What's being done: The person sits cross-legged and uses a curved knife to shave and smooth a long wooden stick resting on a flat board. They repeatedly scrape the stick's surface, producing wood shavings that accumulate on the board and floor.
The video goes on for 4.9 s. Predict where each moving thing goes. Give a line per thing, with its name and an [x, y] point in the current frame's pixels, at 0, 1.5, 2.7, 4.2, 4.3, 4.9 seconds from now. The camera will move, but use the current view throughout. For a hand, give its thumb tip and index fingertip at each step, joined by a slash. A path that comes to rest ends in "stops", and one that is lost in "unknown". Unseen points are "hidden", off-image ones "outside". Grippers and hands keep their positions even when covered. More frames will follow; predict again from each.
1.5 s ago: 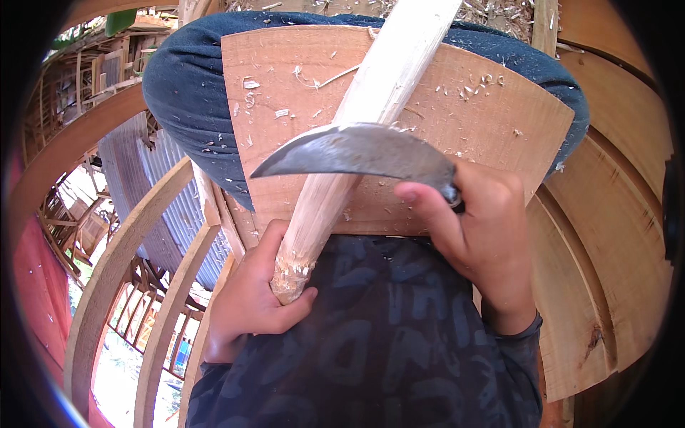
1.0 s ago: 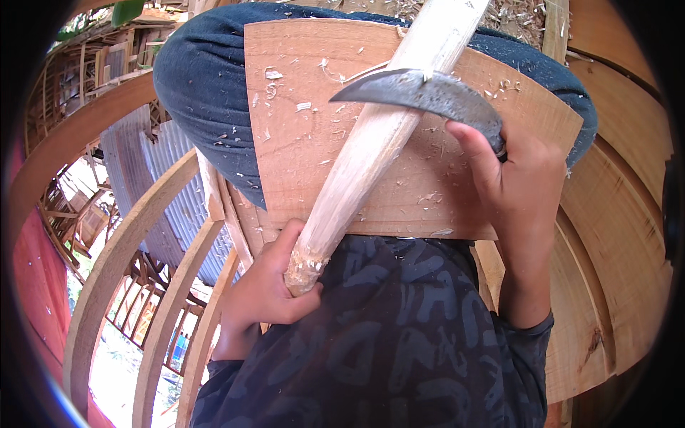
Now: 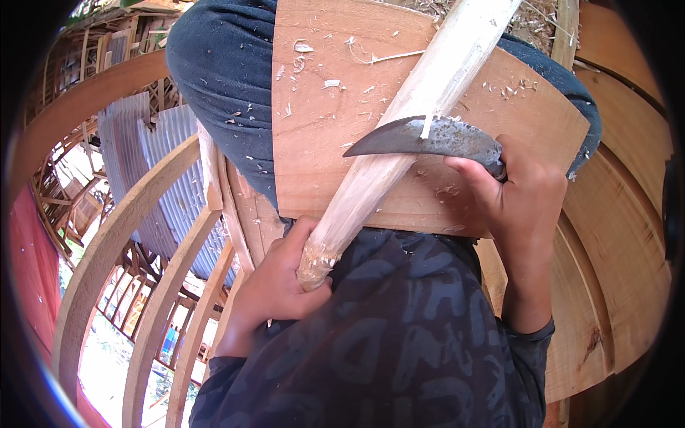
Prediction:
curved knife: [452, 137] [590, 82] [496, 63] [427, 98] [466, 59] [532, 32]
long shaved wooden stick: [460, 48] [484, 38] [473, 9] [474, 9] [473, 8] [494, 2]
left hand: [322, 283]/[332, 224] [329, 276]/[323, 228] [329, 270]/[323, 225] [333, 264]/[325, 217] [334, 264]/[325, 216] [338, 262]/[325, 220]
right hand: [443, 159]/[501, 170] [580, 101]/[579, 154] [490, 76]/[534, 114] [439, 110]/[491, 137] [462, 88]/[507, 124] [522, 47]/[547, 102]

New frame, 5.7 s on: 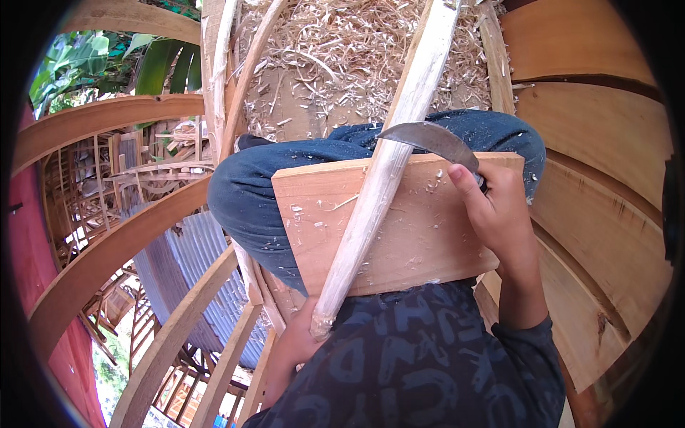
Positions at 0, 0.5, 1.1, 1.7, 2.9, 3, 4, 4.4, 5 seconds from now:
curved knife: [445, 144] [476, 162] [405, 225] [443, 163] [477, 147] [506, 115] [492, 139] [463, 144] [422, 193]
long shaved wooden stick: [415, 96] [432, 97] [443, 106] [436, 103] [448, 100] [442, 99] [408, 111] [400, 114] [413, 107]
left hand: [340, 331]/[327, 301] [319, 322]/[294, 307] [330, 317]/[302, 310] [322, 319]/[302, 310] [319, 324]/[318, 309] [318, 324]/[318, 310] [304, 317]/[306, 307] [294, 332]/[300, 327] [285, 326]/[300, 327]
right hand: [453, 169]/[464, 183] [460, 186]/[469, 204] [406, 237]/[447, 239] [439, 185]/[473, 198] [475, 160]/[504, 183] [498, 141]/[518, 172] [493, 154]/[504, 178] [463, 167]/[462, 165] [421, 209]/[452, 213]

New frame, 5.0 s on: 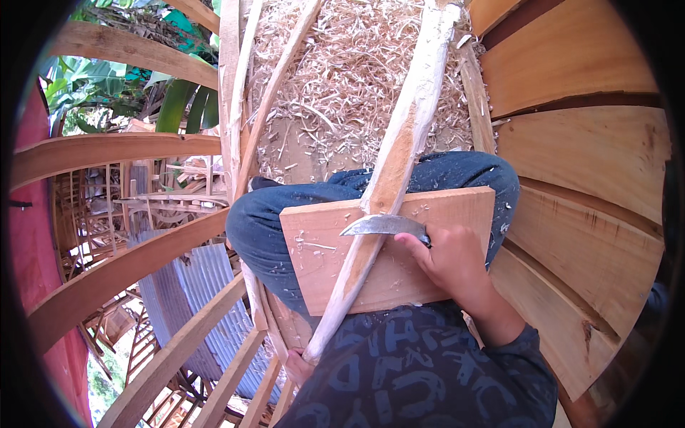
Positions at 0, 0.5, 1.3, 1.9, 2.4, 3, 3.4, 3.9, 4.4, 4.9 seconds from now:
curved knife: [400, 226] [499, 125] [483, 161] [470, 159] [471, 162] [474, 166] [476, 165] [470, 163] stops
long shaved wooden stick: [400, 150] [404, 149] [382, 122] [386, 103] [389, 99] [409, 99] [399, 87] [392, 84] stops
left hand: [289, 351]/[302, 353] [285, 347]/[303, 350] [261, 324]/[280, 332] [266, 318]/[280, 325] [275, 316]/[286, 325] [280, 312]/[289, 319] [285, 311]/[292, 317] [282, 310]/[289, 314] [281, 309]/[288, 312] [279, 307]/[285, 308]
right hand: [397, 239]/[430, 241] [491, 141]/[503, 168] [474, 175]/[479, 186] stops

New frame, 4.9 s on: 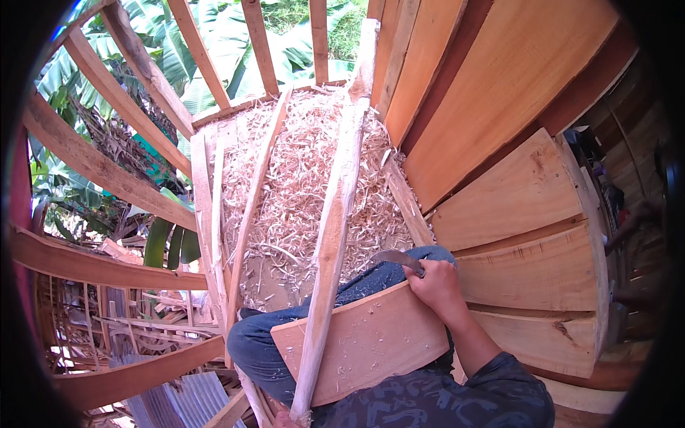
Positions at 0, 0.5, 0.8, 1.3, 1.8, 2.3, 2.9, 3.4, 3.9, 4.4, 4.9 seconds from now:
curved knife: [407, 261] [406, 257] [404, 255] [401, 258] [404, 260] [403, 260] [404, 259] [422, 248] [362, 322] [382, 236] [362, 271]
long shaved wooden stick: [336, 211] [333, 202] [331, 205] [322, 205] [324, 212] [327, 215] [344, 220] [364, 232] [361, 243] [365, 232] [360, 237]
left hand: [284, 412]/[290, 413] [280, 405]/[284, 405] [280, 404]/[283, 403] [277, 406]/[280, 404] [274, 414]/[282, 416] [275, 414]/[284, 420] [293, 420]/[303, 427] [316, 415]/[321, 419] [317, 412]/[322, 415] [313, 415]/[319, 423] [310, 417]/[316, 426]
right hand: [407, 269]/[417, 271] [407, 267]/[416, 269] [406, 266]/[415, 268] [404, 268]/[414, 270] [404, 268]/[413, 268] [404, 269]/[414, 270] [407, 268]/[417, 271] [416, 258]/[430, 270] [369, 327]/[394, 318] [388, 248]/[413, 257] [367, 284]/[398, 285]

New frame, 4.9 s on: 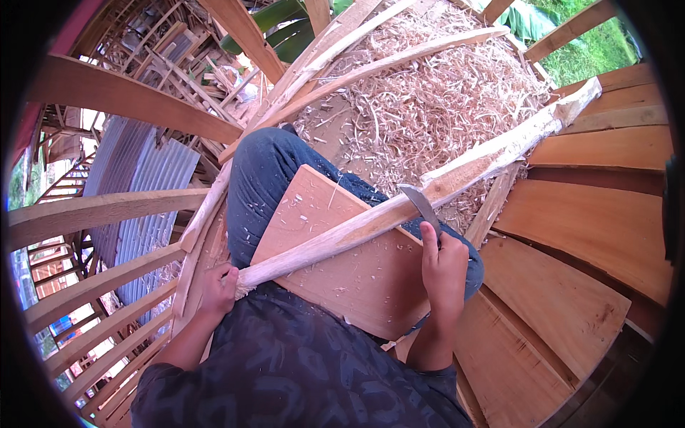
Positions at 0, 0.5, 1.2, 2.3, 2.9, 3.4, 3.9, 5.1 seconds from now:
curved knife: [427, 211] [365, 247] [401, 232] [414, 235] [412, 232] [412, 230] [410, 231] [418, 224]
long shaved wooden stick: [444, 185] [428, 193] [432, 196] [445, 205] [444, 200] [445, 198] [445, 197] [440, 194]
right hand: [421, 225]/[433, 254] [371, 260]/[384, 283] [408, 239]/[383, 271] [405, 255]/[397, 275] [401, 253]/[398, 270] [401, 254]/[398, 273] [401, 253]/[399, 277] [410, 245]/[408, 267]

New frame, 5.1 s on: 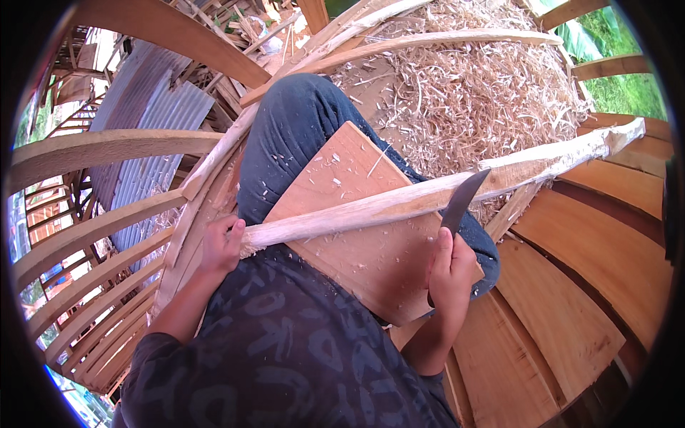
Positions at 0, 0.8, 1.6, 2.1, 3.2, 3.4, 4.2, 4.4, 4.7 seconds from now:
curved knife: [455, 210] [441, 208] [445, 206] [438, 206] [434, 208] [447, 206] [395, 219] [467, 214] [457, 218]
right hand: [443, 231]/[434, 252] [423, 230]/[417, 253] [433, 227]/[425, 244] [430, 229]/[427, 253] [425, 231]/[419, 254] [434, 228]/[427, 252] [409, 237]/[408, 259] [446, 233]/[436, 253] [451, 238]/[443, 259]

